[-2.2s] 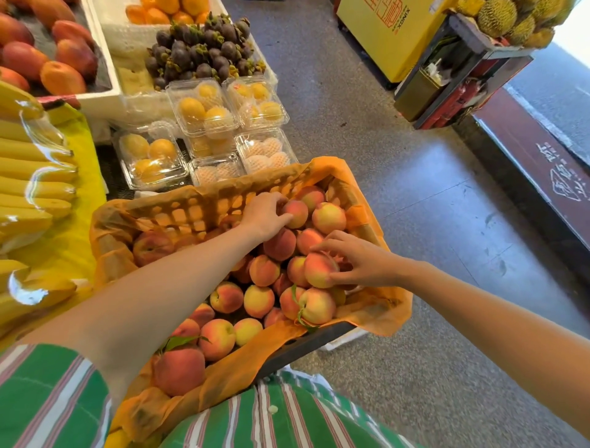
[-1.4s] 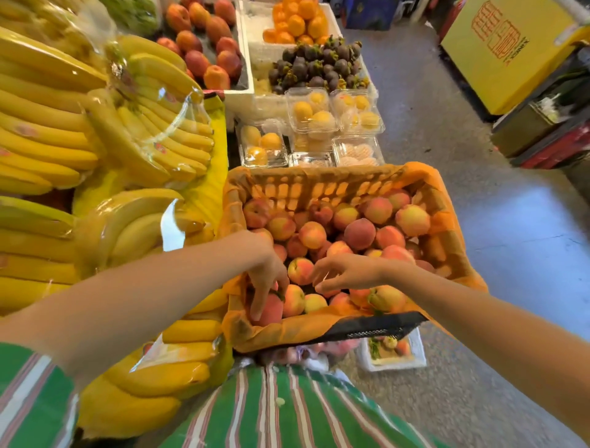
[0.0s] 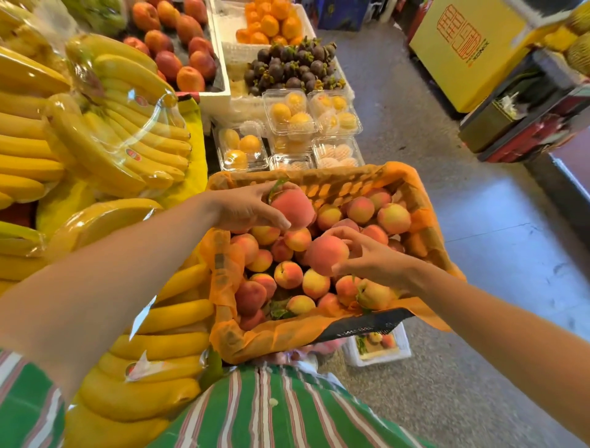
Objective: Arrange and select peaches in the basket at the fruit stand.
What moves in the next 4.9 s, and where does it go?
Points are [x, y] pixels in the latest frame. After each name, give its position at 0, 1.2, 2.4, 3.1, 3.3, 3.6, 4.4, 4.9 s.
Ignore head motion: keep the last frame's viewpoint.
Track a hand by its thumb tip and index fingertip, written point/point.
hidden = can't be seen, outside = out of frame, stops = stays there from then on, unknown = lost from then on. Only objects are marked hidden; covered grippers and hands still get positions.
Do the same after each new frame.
large red peach with leaf: [292, 208] [352, 198] [390, 186] [383, 188] stops
large pink and yellow peach: [327, 254] [414, 234] [408, 243] stops
red and pale yellow peach: [250, 297] [250, 297] [250, 297] [250, 297] [250, 297] [250, 297] [295, 226] [259, 201]
left hand: [290, 230]/[301, 195] [362, 211]/[342, 186] [340, 187]/[343, 162] [318, 186]/[322, 185] [283, 191]/[284, 191] [247, 234]/[247, 221] [295, 216]/[287, 217] [275, 208]/[265, 197]
right hand: [328, 272]/[321, 241] [408, 245]/[413, 217] [381, 200]/[395, 172] [367, 189]/[372, 158] [315, 220]/[309, 209] [259, 293]/[253, 273] [296, 244]/[294, 207] [305, 253]/[294, 233]

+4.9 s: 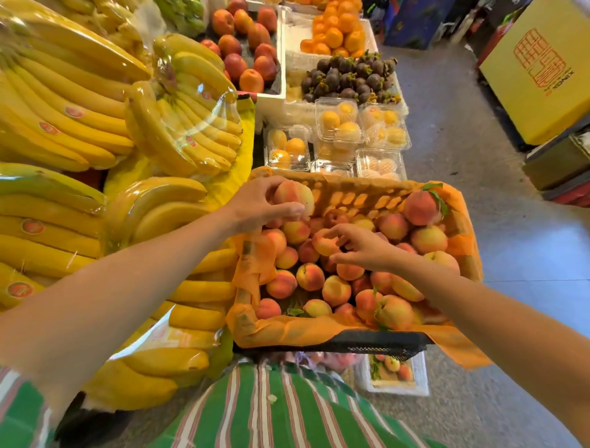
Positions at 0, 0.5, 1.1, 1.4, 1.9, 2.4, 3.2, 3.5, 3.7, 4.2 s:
red and pale yellow peach: [293, 198] [274, 208] [281, 204] [307, 195] [326, 218] [320, 211] [357, 211] [376, 205] [375, 214] [373, 211]
red and yellow peach: [310, 276] [309, 276] [317, 260] [343, 248] [389, 233] [346, 230] stops
left hand: [307, 206]/[300, 195] [283, 217]/[278, 197] [294, 218]/[289, 189] [309, 220]/[312, 180] [337, 222]/[326, 207] [328, 213]/[321, 198] [362, 213]/[351, 208] [350, 192]/[345, 186] [322, 192]/[326, 174] [287, 190]/[292, 172]
right hand: [329, 257]/[323, 236] [311, 289]/[307, 262] [318, 277]/[311, 245] [338, 267]/[343, 232] [375, 248]/[384, 216] [344, 238]/[340, 214] [353, 224]/[355, 196] [366, 218]/[376, 189] [369, 226]/[375, 200] [324, 224]/[321, 208]

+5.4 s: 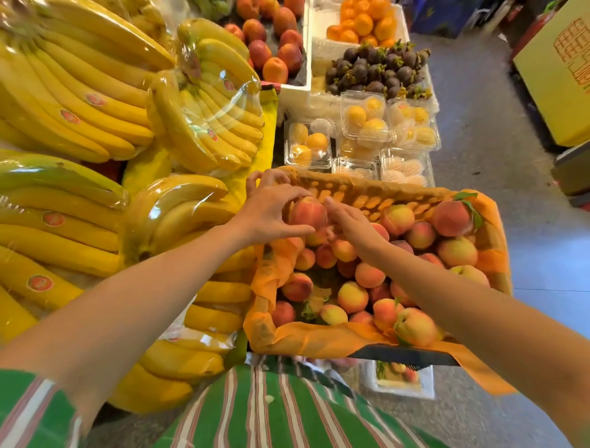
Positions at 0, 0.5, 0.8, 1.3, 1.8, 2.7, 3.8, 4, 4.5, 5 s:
reddish peach: [308, 213] [285, 195] [288, 195] [299, 200] [339, 228] [334, 294] stops
orange-pink peach: hidden [293, 240] [296, 240] [320, 240] [371, 253] [380, 306] [359, 318] stops
small yellow-green blushed peach: [297, 287] [297, 287] [297, 287] [297, 287] [297, 287] [297, 287] [297, 287] [297, 287] [295, 288] [309, 270]
left hand: [317, 229]/[312, 193] [296, 201]/[287, 172] [297, 201]/[289, 172] [311, 210]/[301, 175] [342, 244]/[345, 204] [323, 298]/[338, 272] [283, 237]/[300, 226] [284, 235]/[300, 220] [283, 235]/[297, 223] [285, 235]/[297, 225]
right hand: [323, 201]/[315, 217] [290, 252]/[292, 225] [296, 254]/[303, 235] [317, 254]/[319, 223] [365, 271]/[363, 234] [381, 323]/[371, 286] [330, 270]/[321, 257] [307, 275]/[299, 255] [295, 296]/[296, 270] [302, 281]/[303, 254]

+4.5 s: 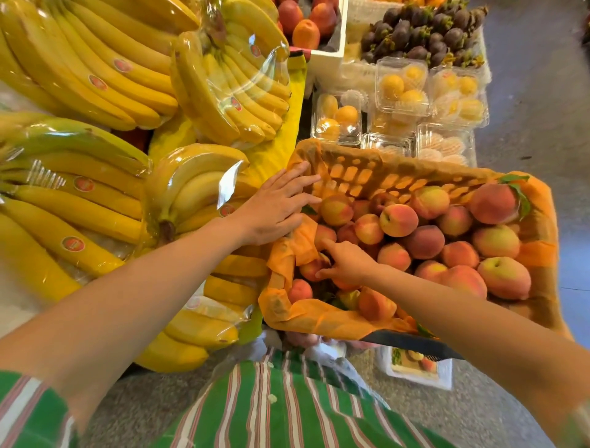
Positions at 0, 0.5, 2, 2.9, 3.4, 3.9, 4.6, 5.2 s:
small yellow-green blushed peach: [313, 268] [329, 250] [311, 209] [324, 203] [358, 223] [356, 247] [360, 257] [360, 257]
large yellow peach: [336, 211] [336, 211] [337, 213] [356, 219] [399, 252] [391, 268] [405, 278] [403, 278]
left hand: [303, 212]/[319, 201] [305, 212]/[318, 203] [321, 224]/[317, 188] [333, 226]/[328, 183] [364, 249]/[374, 206] [354, 262]/[353, 235] [357, 254]/[345, 236] [301, 241]/[295, 235]
right hand: [312, 276]/[316, 250] [320, 261]/[324, 234] [333, 228]/[333, 201] [352, 238]/[355, 200] [393, 274]/[393, 231] [386, 284]/[387, 246] [398, 277]/[400, 248] [328, 234]/[328, 220]

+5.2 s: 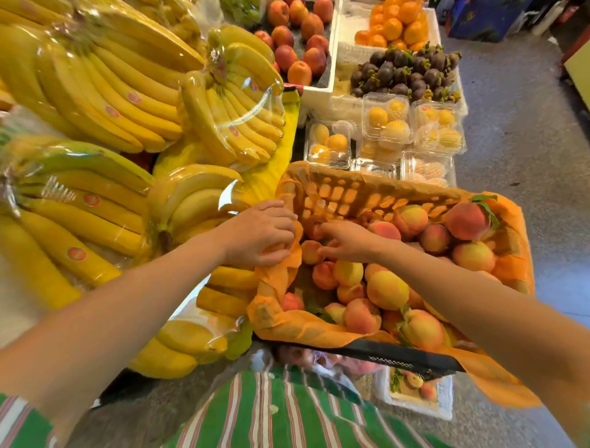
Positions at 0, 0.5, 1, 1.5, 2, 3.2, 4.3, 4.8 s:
pale yellow-orange peach: [312, 252] [311, 251] [328, 232] [317, 225] [300, 233] [302, 225] [373, 259] [395, 247]
dark red peach: hidden hidden hidden hidden [328, 226] [335, 224] [434, 291] [441, 262]
left hand: [289, 253]/[284, 248] [290, 250]/[284, 247] [298, 253]/[296, 244] [322, 248]/[321, 206] [303, 254]/[308, 218] [311, 248]/[310, 207] [381, 271]/[383, 244] [397, 261]/[396, 232]
right hand: [316, 248]/[317, 236] [307, 253]/[311, 239] [327, 241]/[329, 220] [332, 209]/[325, 213] [321, 238]/[314, 213] [338, 235]/[335, 208] [420, 310]/[424, 268] [422, 276]/[439, 246]

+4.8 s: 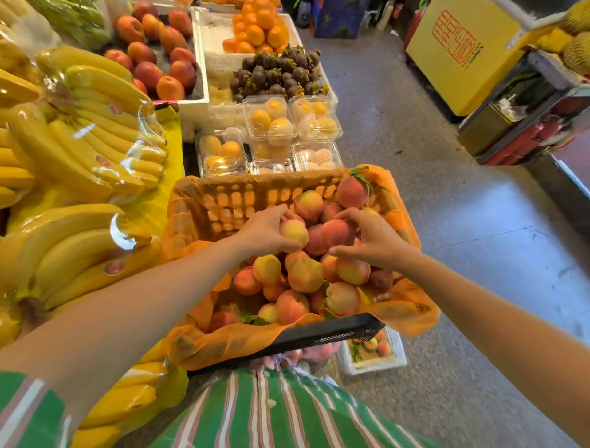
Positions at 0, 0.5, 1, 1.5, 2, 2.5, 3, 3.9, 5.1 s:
small yellow-green blushed peach: [266, 269] [266, 269] [266, 269] [266, 269] [266, 269] [259, 268] [210, 230] stops
pale yellow-orange peach: [293, 234] [283, 228] [254, 232] [222, 239] [219, 252] stops
dark red peach: [337, 235] [314, 238] stops
small orange peach: hidden hidden hidden hidden [246, 253] [246, 253] [246, 253] [239, 265] [234, 268]
left hand: [303, 246]/[297, 219] [290, 232]/[281, 212] [219, 289]/[198, 284] [195, 280]/[192, 279] [195, 278]/[193, 278] [196, 279]/[193, 280] [197, 278]/[193, 278] [199, 276]/[193, 278] [202, 275]/[195, 278]
right hand: [327, 252]/[334, 221] [296, 245]/[292, 203] [255, 235]/[258, 216] [228, 245]/[236, 229] [229, 246]/[227, 235] [257, 279]/[245, 260] [227, 235]/[233, 219] [238, 288]/[232, 274] [237, 271]/[229, 244]

